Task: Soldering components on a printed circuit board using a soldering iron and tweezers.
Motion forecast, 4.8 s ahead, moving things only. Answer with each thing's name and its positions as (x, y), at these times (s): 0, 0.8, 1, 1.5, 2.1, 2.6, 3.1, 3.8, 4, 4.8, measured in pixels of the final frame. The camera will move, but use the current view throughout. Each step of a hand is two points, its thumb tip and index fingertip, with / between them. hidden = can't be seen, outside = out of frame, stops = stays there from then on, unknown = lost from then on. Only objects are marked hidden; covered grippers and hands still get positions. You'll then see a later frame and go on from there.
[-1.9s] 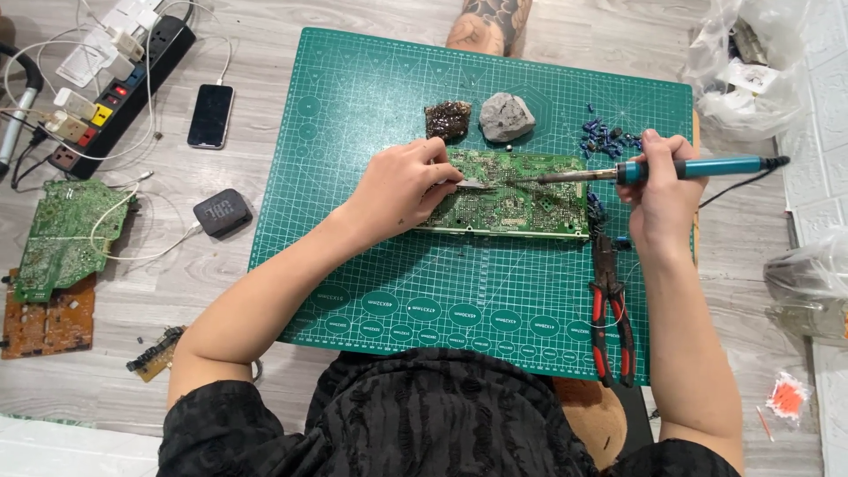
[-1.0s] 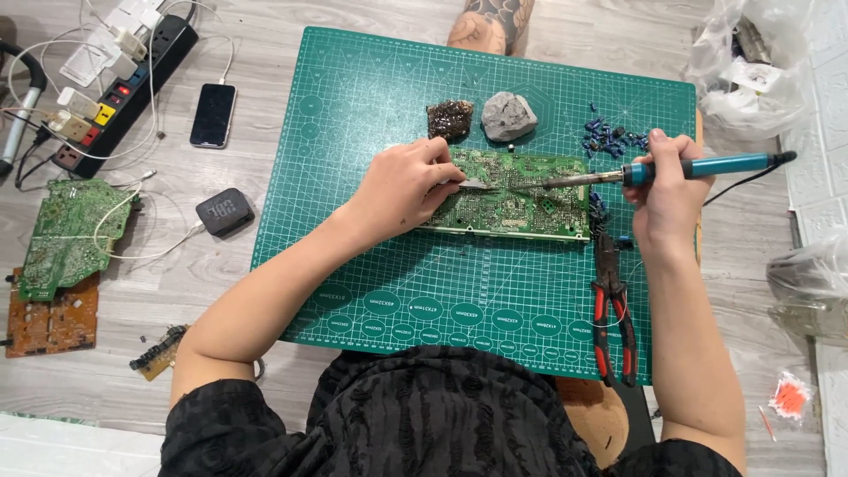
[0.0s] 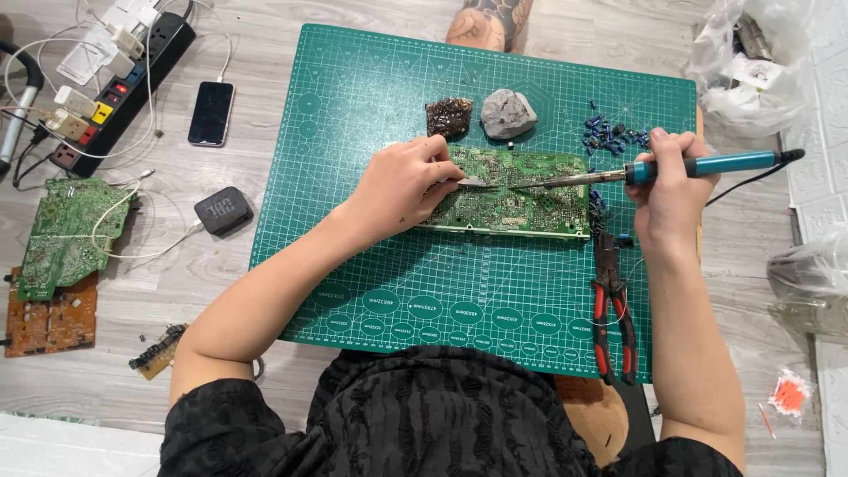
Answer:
metal tweezers: (469, 183) (459, 168) (461, 172) (460, 175) (454, 170) (452, 176) (460, 183) (455, 172) stops
left hand: (452, 182)/(453, 178) (444, 168)/(447, 165) (444, 170)/(446, 167) (444, 174)/(447, 173) (443, 163)/(441, 165) (433, 172)/(437, 171) (446, 176)/(446, 176) (444, 165)/(448, 164) stops
right hand: (660, 131)/(668, 158) (669, 131)/(673, 157) (667, 134)/(671, 159) (666, 130)/(671, 156) (667, 131)/(672, 156) (668, 131)/(672, 155) (671, 130)/(676, 155) (656, 136)/(660, 156) (648, 141)/(654, 156) (644, 158)/(643, 155)

